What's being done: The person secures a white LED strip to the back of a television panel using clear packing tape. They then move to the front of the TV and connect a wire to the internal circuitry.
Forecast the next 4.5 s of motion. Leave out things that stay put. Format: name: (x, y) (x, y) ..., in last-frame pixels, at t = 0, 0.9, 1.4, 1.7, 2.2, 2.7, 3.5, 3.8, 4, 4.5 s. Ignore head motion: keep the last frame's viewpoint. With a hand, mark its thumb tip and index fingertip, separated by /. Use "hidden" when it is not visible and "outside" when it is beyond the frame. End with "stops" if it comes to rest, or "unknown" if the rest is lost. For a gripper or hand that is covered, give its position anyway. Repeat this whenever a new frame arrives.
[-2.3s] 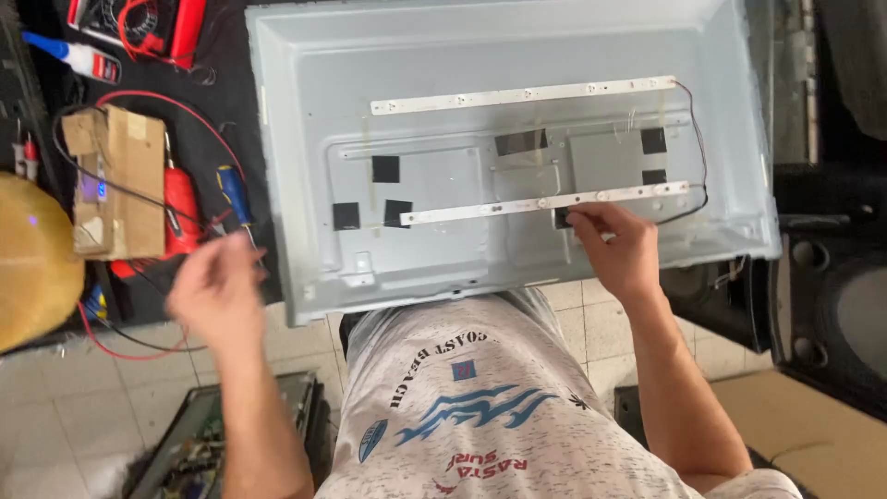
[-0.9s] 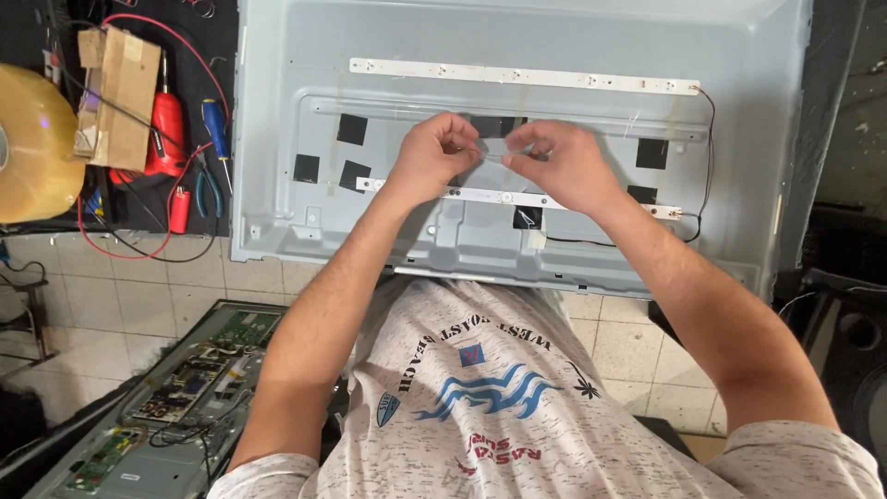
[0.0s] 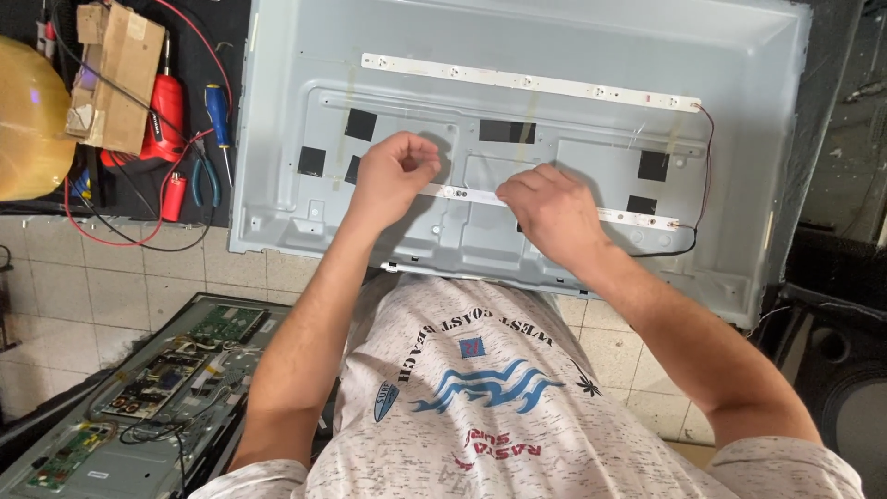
piece of clear tape: (481, 176) (476, 194) (492, 198) (494, 195) (489, 203) (490, 200) (491, 187) (492, 203) stops
left hand: (434, 167)/(437, 152) (457, 191)/(457, 182) (487, 195)/(488, 207) (487, 190)/(490, 200) (483, 205)/(484, 218) (482, 203)/(483, 215) (493, 181)/(492, 195) (486, 203)/(485, 216) (483, 205)/(482, 220) (481, 206)/(480, 223)
right hand: (505, 191)/(505, 196) (504, 205)/(504, 213) (510, 197)/(506, 205) (513, 187)/(508, 197) (506, 202)/(502, 211) (508, 198)/(501, 205) (506, 166)/(502, 179) (507, 199)/(506, 212) (506, 202)/(505, 215) (503, 205)/(504, 217)

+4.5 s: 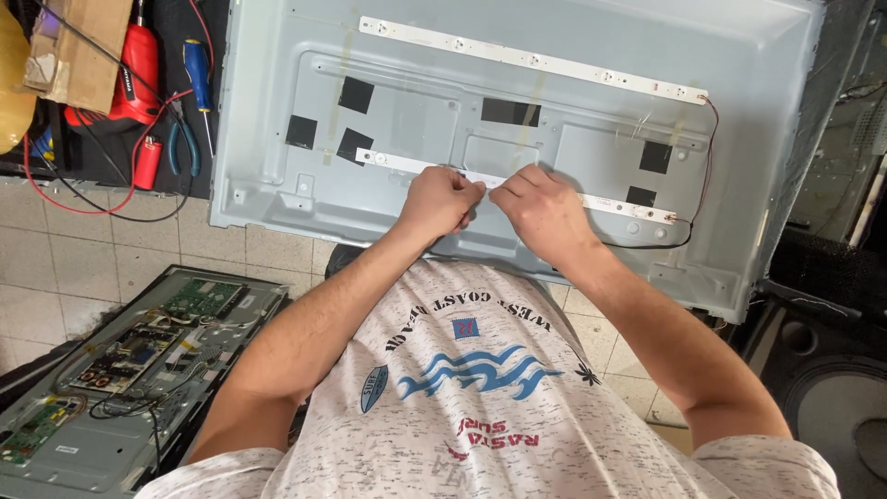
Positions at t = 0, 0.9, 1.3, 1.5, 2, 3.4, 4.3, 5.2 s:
left hand: (479, 187)/(477, 205) (469, 202)/(458, 217) (441, 201)/(432, 210) (434, 204)/(428, 212) (442, 204)/(437, 212) (416, 206)/(413, 213) (426, 227)/(412, 196) (378, 190)/(363, 161)
right hand: (503, 188)/(503, 200) (484, 216)/(483, 184) (470, 240)/(458, 187) (495, 255)/(484, 200) (484, 229)/(476, 180) (520, 80)/(550, 28) (626, 197)/(634, 185) (669, 151)/(671, 116)

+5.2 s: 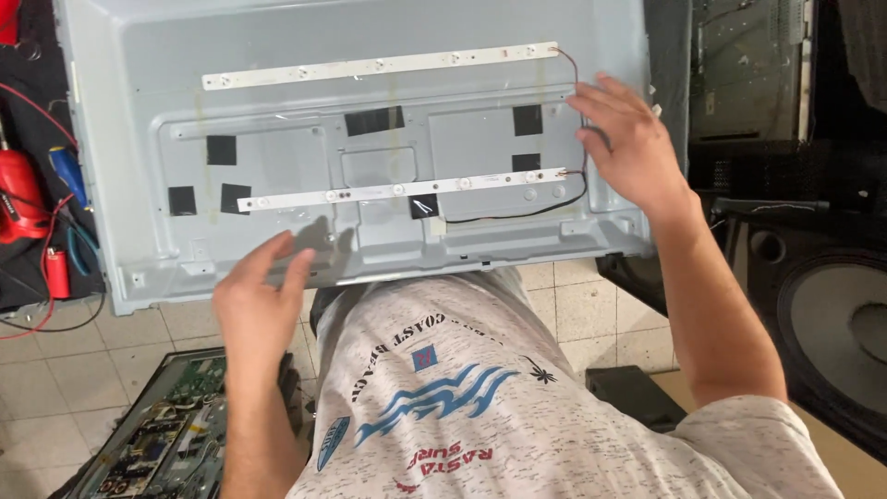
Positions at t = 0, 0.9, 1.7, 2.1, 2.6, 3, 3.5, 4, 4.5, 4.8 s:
left hand: (310, 257)/(289, 233) (311, 251)/(292, 234) outside outside outside outside outside outside outside outside
right hand: (582, 131)/(571, 98) (550, 186)/(554, 169) (459, 176)/(456, 168) (195, 252)/(179, 241) outside outside outside outside outside outside

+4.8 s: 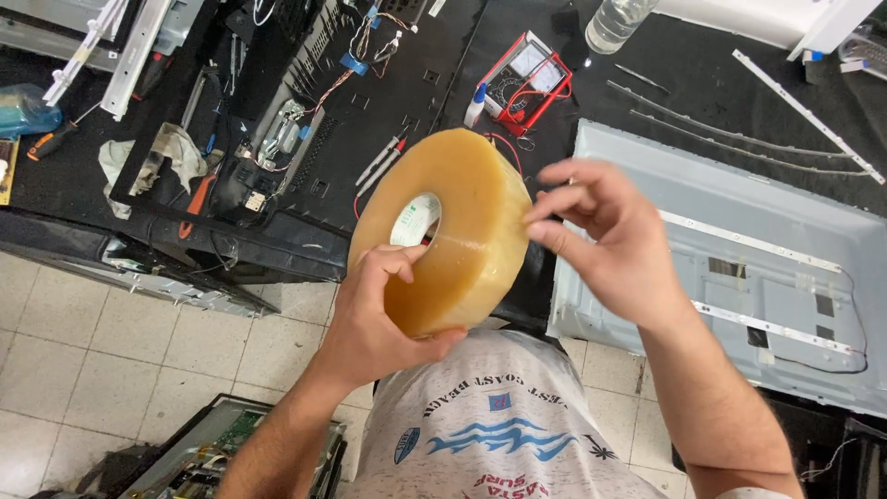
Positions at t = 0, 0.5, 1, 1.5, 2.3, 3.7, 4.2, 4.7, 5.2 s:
large roll of clear packing tape: (439, 233) (417, 230) (415, 204) (413, 170) (334, 159) hidden hidden hidden hidden
piece of clear tape: hidden hidden hidden hidden hidden outside outside (879, 350) (806, 329)
right hand: (527, 228)/(538, 189) (722, 351)/(769, 322) unknown

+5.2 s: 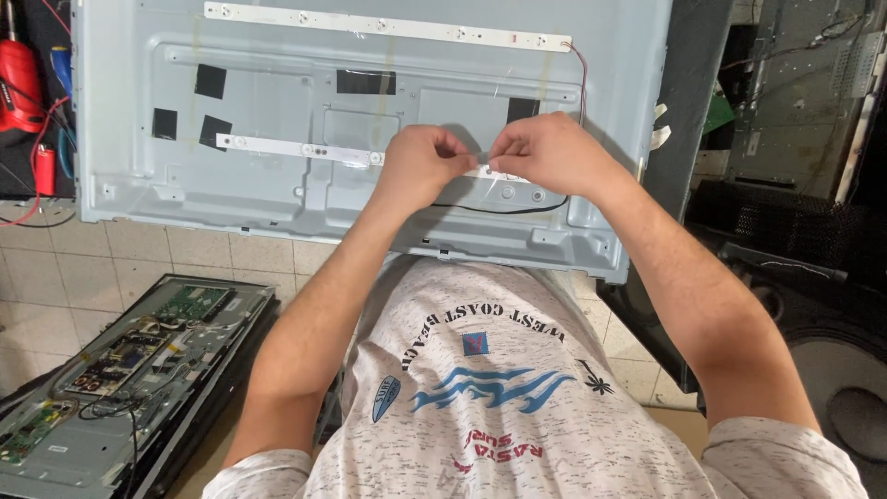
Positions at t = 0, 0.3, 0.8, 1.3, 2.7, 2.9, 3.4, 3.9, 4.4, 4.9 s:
left hand: (472, 162)/(467, 159) (472, 157)/(468, 154) (467, 176)/(468, 174) (468, 156)/(466, 155) (468, 149)/(457, 152) (456, 136)/(437, 143) (494, 151)/(428, 56) (494, 187)/(442, 75) (515, 193)/(477, 93) (479, 181)/(424, 68)
right hand: (496, 169)/(493, 163) (495, 165)/(496, 163) (505, 181)/(502, 177) (498, 166)/(496, 162) (495, 159)/(506, 158) (485, 155)/(529, 148) (490, 144)/(525, 146) (511, 135)/(524, 145) stops

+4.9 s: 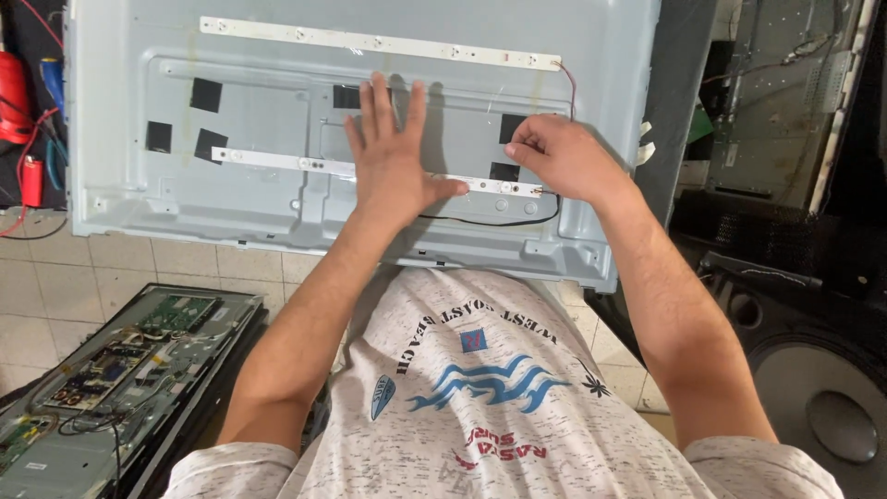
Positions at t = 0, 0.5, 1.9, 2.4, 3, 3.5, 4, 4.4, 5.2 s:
left hand: (474, 193)/(420, 83) (509, 175)/(470, 61) (144, 270)/(171, 290) (257, 270)/(262, 286) (306, 343)/(313, 346) (345, 401)/(356, 403) (309, 395)/(317, 391) (309, 388)/(319, 384) (263, 252)/(245, 244)
right hand: (510, 146)/(517, 154) (505, 143)/(515, 154) (563, 250)/(568, 236) (393, 248)/(397, 246) (458, 246)/(473, 221) (437, 297)/(448, 277) (439, 296)/(448, 266) (408, 302)/(418, 276) (451, 263)/(450, 259)

